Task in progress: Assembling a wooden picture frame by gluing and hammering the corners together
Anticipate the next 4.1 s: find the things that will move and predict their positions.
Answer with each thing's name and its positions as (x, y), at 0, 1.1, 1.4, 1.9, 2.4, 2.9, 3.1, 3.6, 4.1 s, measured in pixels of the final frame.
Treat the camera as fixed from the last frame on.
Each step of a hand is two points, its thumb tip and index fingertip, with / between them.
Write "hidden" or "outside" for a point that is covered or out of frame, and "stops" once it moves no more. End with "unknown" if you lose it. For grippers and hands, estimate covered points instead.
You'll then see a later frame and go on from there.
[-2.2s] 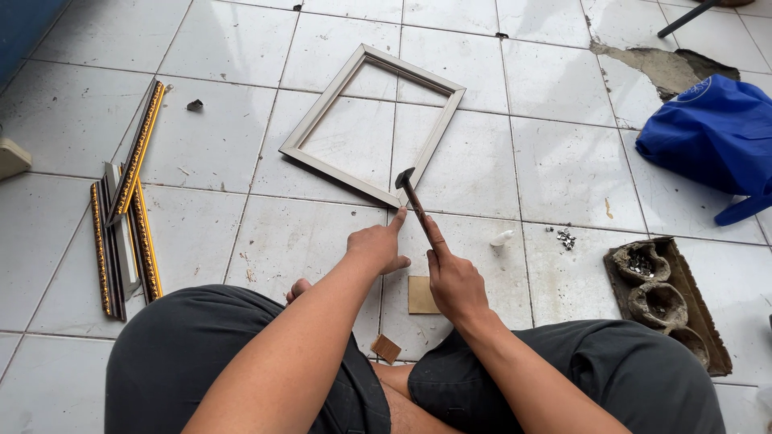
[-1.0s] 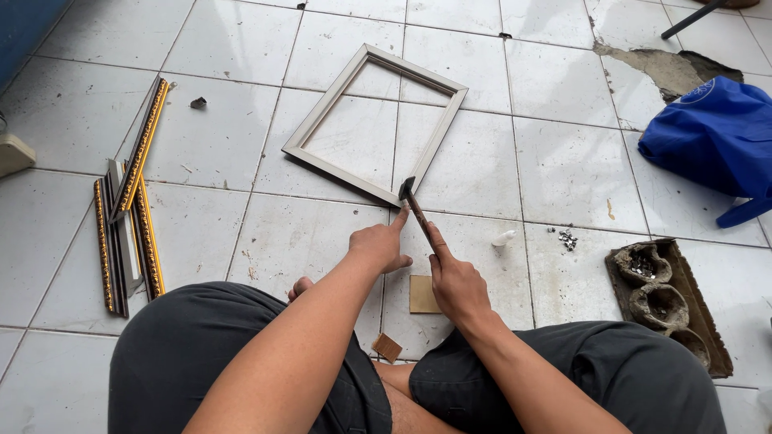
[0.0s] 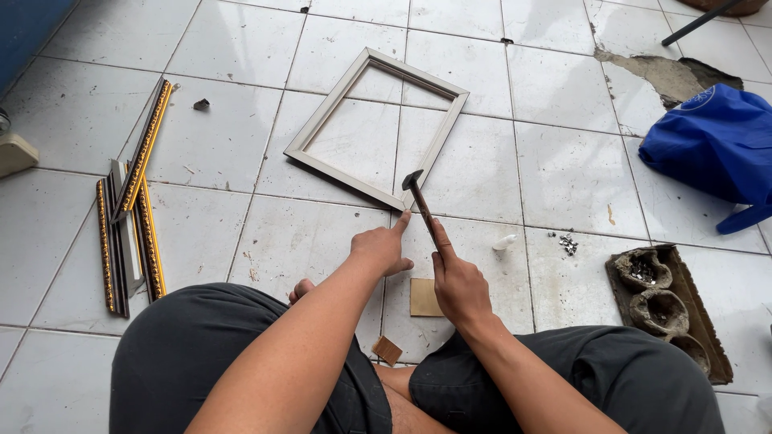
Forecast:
rectangular picture frame: (379, 129) (379, 129) (379, 129) (379, 129) (379, 129) (379, 129) (391, 125) (388, 139) (438, 36)
wooden-handled hammer: (427, 218) (423, 223) (424, 216) (426, 215) (425, 214) (460, 222) (440, 215) stops
left hand: (410, 260)/(404, 216) (411, 260)/(404, 216) (409, 260)/(404, 216) (410, 260)/(404, 217) (410, 260)/(405, 215) (415, 254)/(403, 219) (410, 220)/(398, 215) (405, 223)/(392, 192) (424, 120)/(432, 139)
right hand: (437, 258)/(432, 220) (439, 262)/(429, 223) (437, 258)/(431, 220) (439, 258)/(432, 219) (438, 257)/(431, 218) (455, 249)/(455, 252) (452, 243)/(453, 268) (447, 223)/(441, 259) (447, 209)/(416, 226)

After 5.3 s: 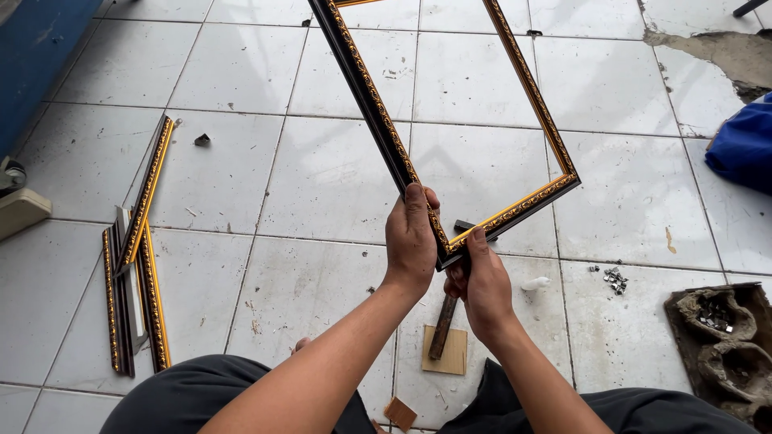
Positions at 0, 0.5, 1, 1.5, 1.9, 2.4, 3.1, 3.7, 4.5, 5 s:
rectangular picture frame: (440, 115) (372, 108) (432, 177) (377, 203) (370, 199) (373, 194) (311, 210) (301, 207) (348, 214) (348, 209)
light tan square wooden pad: (444, 350) (444, 350) (430, 349) (445, 313) (430, 324) (421, 340) (442, 301) (454, 287) (420, 296) (413, 302)
left hand: (407, 186)/(434, 208) (391, 185)/(391, 208) (428, 259)/(405, 253) (400, 286)/(386, 261) (394, 286)/(384, 272) (396, 258)/(388, 239) (333, 262)/(335, 240) (355, 268)/(372, 253) (367, 283)/(390, 281) (372, 283)/(395, 275)
right hand: (481, 228)/(457, 260) (460, 306)/(478, 313) (418, 364)/(416, 321) (442, 312)/(463, 283) (433, 319)/(443, 290) (410, 321)/(409, 297) (432, 304)/(438, 299) (454, 288)/(456, 290) (423, 320)/(442, 290) (433, 320)/(445, 290)

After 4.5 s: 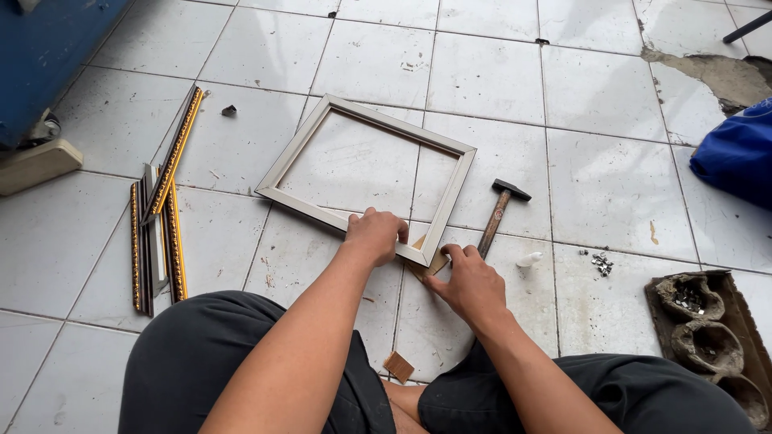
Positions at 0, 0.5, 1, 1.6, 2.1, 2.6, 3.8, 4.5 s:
rectangular picture frame: (369, 178) (368, 176) (388, 166) stops
left hand: (379, 243)/(400, 244) (383, 246)/(404, 242) (412, 270)/(421, 239) (419, 277)/(407, 243) (420, 274)/(399, 240) (420, 280)/(401, 241) (433, 315)/(435, 283) (437, 318)/(434, 288)
right hand: (428, 276)/(446, 254) (437, 277)/(449, 254) (569, 210)/(568, 212) (632, 254)/(628, 251) (610, 255)/(608, 253) (635, 241)/(635, 238) (441, 241)/(437, 235) (432, 245)/(429, 239)

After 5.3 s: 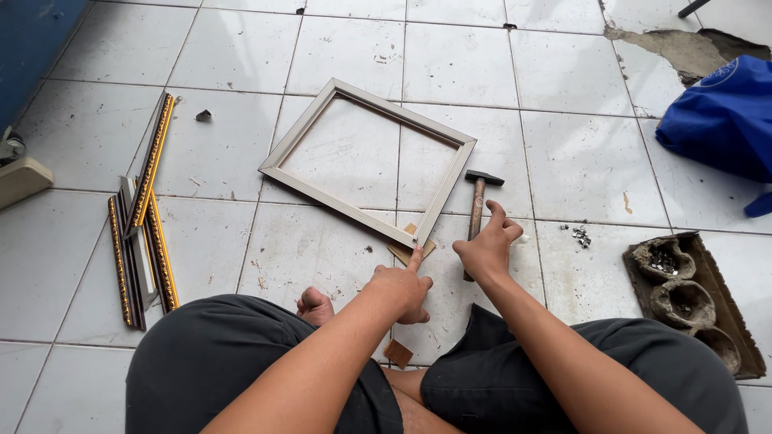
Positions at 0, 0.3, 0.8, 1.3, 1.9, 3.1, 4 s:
wooden-handled hammer: (476, 217) (490, 216) (508, 219) (451, 245) (444, 250) stops
right hand: (466, 248)/(489, 205) (475, 252)/(504, 211) (502, 251)/(496, 244) (461, 263)/(458, 248) (450, 263)/(432, 228) stops

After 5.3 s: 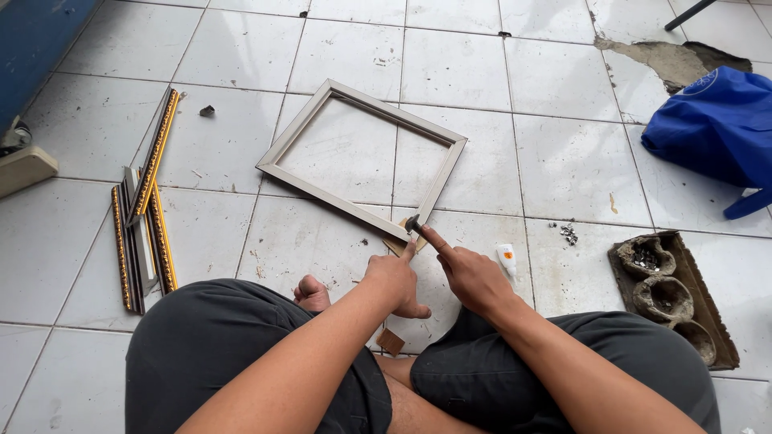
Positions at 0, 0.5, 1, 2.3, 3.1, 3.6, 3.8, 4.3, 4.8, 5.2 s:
wooden-handled hammer: (437, 244) (438, 238) (441, 234) (437, 245) (441, 234) (440, 232) (434, 227) stops
left hand: (426, 310)/(402, 283) (426, 311)/(402, 283) (428, 311)/(402, 283) (427, 309)/(401, 282) (375, 270)/(390, 233) (384, 264)/(387, 228) stops

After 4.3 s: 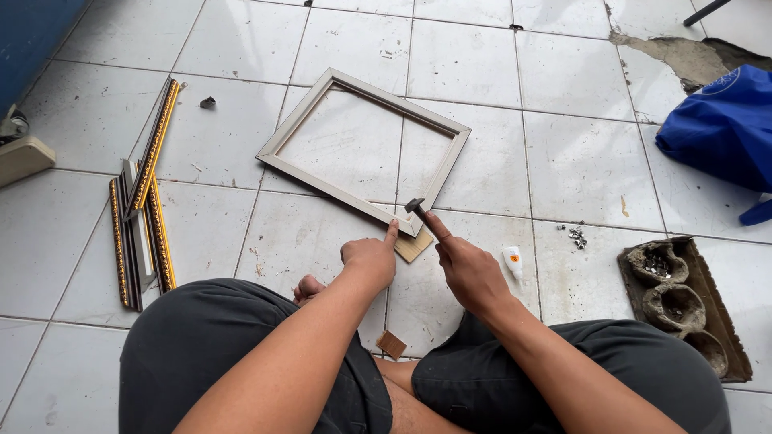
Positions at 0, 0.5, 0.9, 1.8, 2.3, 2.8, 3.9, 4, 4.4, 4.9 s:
wooden-handled hammer: (434, 230) (437, 228) (436, 231) (436, 236) (436, 234) (438, 233) (437, 239) (436, 240) (435, 242) (465, 254)
left hand: (383, 261)/(389, 225) (382, 258)/(390, 225) (386, 262)/(389, 225) (389, 264)/(388, 224) (391, 265)/(389, 223) (390, 267)/(389, 225) (391, 268)/(389, 225) (390, 268)/(389, 225) (390, 268)/(388, 226) (400, 278)/(394, 234)
right hand: (442, 249)/(428, 209) (443, 248)/(431, 207) (442, 250)/(429, 211) (442, 252)/(426, 216) (442, 250)/(429, 213) (443, 250)/(429, 213) (443, 253)/(429, 216) (443, 256)/(426, 220) (441, 255)/(425, 222) (463, 245)/(471, 238)

